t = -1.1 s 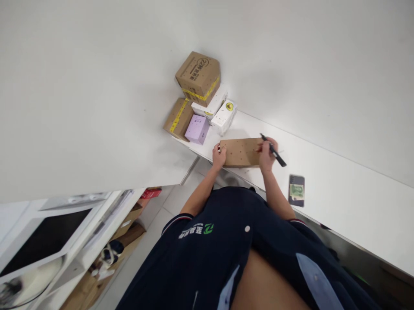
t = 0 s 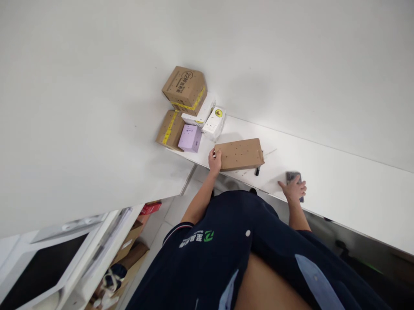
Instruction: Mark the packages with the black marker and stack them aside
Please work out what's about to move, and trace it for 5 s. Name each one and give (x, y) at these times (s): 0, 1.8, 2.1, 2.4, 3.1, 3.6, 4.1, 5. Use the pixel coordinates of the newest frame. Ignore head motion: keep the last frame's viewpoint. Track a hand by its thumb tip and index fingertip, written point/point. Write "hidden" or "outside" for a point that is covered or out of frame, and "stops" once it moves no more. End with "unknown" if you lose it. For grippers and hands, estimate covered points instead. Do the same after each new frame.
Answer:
smartphone: (295, 185) (233, 173) (231, 171) (228, 167) (238, 168) (295, 181) (292, 188) (292, 188)
plain brown cardboard box: (238, 155) (240, 154) (240, 154) (240, 154) (240, 154) (240, 154) (240, 154) (250, 132)
left hand: (219, 151)/(216, 148) (221, 169)/(224, 169) (221, 166)/(224, 167) (217, 164)/(222, 164) (217, 164)/(223, 162) (217, 165)/(214, 160) (219, 163)/(217, 158) (208, 161)/(207, 158)
right hand: (279, 180)/(298, 175) (239, 167)/(231, 171) (239, 165)/(231, 168) (236, 162)/(228, 165) (246, 162)/(233, 163) (289, 182)/(298, 180) (267, 165)/(280, 152) (251, 156)/(263, 129)

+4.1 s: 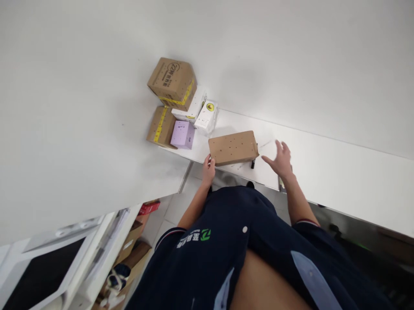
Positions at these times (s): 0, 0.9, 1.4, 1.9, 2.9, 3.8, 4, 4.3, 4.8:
plain brown cardboard box: (233, 148) (242, 125) (308, 137) (312, 141) stops
white Super Meal box: (206, 117) (206, 117) (206, 117) (206, 117) (222, 144) (237, 159) (236, 158) (231, 148) (231, 146)
left hand: (213, 159)/(211, 154) (202, 157)/(201, 154) (199, 160)/(199, 159) unknown
right hand: (261, 158)/(274, 144) (245, 149)/(256, 121) (294, 145)/(325, 138) (300, 139)/(327, 141) (250, 163)/(249, 160) (242, 156)/(247, 146) (241, 155)/(242, 144) (235, 158)/(237, 145) (226, 154)/(237, 138)

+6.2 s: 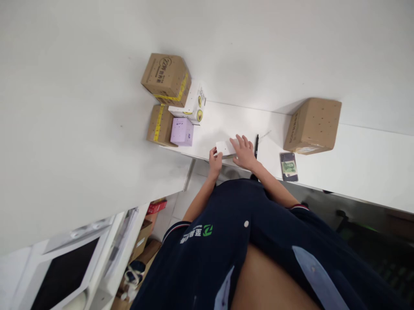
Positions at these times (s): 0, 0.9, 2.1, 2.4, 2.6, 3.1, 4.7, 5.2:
black marker: (256, 146) (256, 146) (256, 146) (256, 146) (256, 146) (255, 148) (235, 153) (255, 145)
left hand: (220, 153)/(217, 147) (217, 154)/(212, 147) (215, 160)/(217, 161) (220, 160)/(221, 159) (222, 163)/(223, 161) (227, 163)/(228, 157) (229, 157)/(226, 152) (229, 159)/(225, 152)
right hand: (232, 157)/(229, 139) (236, 157)/(238, 140) (245, 153)/(246, 153) (245, 154)/(243, 151) (250, 150)/(249, 147) (252, 146)/(251, 143) (228, 151)/(228, 150) (249, 141)/(248, 138)

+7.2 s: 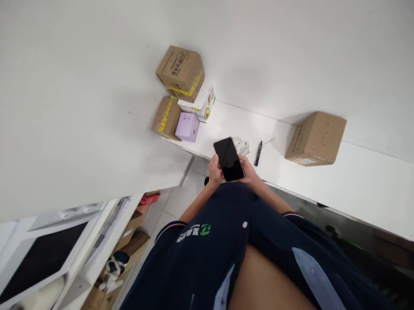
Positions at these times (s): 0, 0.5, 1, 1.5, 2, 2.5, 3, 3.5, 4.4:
smartphone: (228, 159) (229, 165) (229, 161) (229, 158) (231, 159) (265, 161) (285, 174) stops
white Super Meal box: (238, 148) (238, 148) (238, 148) (238, 148) (238, 148) (238, 148) (238, 148) (237, 150) (293, 126)
left hand: (217, 153)/(220, 162) (218, 158)/(220, 170) (218, 160)/(220, 168) (220, 158)/(221, 167) (220, 158)/(223, 166) (212, 162)/(216, 161) (217, 162)/(217, 162) (223, 155)/(222, 159) (198, 147)/(193, 143)
right hand: (235, 155)/(227, 161) (235, 160)/(224, 165) (233, 157)/(223, 162) (235, 155)/(225, 158) (236, 154)/(226, 157) (266, 159)/(265, 156) (280, 177)/(289, 174) (234, 168)/(233, 156) (288, 130)/(302, 125)

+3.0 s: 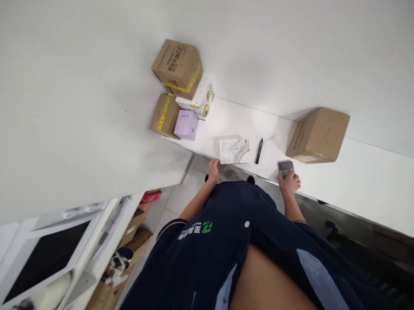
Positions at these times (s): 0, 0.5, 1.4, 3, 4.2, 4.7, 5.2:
black marker: (259, 151) (259, 151) (259, 151) hidden (250, 143) (249, 142) (250, 148)
white Super Meal box: (235, 151) (237, 148) (294, 123) stops
small purple box: (186, 125) (186, 125) (186, 125) (232, 150) (235, 145) stops
left hand: (217, 160)/(217, 160) (223, 153)/(222, 157) (198, 145)/(192, 141) (229, 158)/(227, 152) (232, 152)/(228, 148) (234, 154)/(229, 144) (229, 157)/(229, 150)
right hand: (280, 175)/(290, 171) (234, 166)/(233, 154) (290, 127)/(304, 121) unknown

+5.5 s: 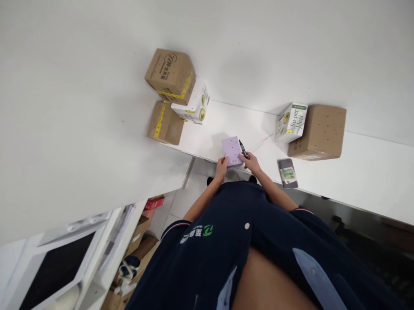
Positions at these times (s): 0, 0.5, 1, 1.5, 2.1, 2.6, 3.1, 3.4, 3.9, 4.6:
black marker: (244, 151) (246, 162) (251, 152) (256, 145) (254, 139) (240, 148) (239, 148) (239, 148) (261, 146) (254, 149)
left hand: (228, 157)/(227, 156) (238, 161)/(236, 154) (230, 163)/(228, 155) (233, 164)/(231, 156) stops
right hand: (239, 154)/(241, 155) (239, 159)/(243, 160) (249, 151)/(248, 153) (253, 145)/(254, 138) (248, 139)/(250, 138) (233, 145)/(233, 145) (232, 146)/(233, 146) (233, 145)/(233, 145) (256, 140)/(255, 138) (267, 158)/(273, 148)

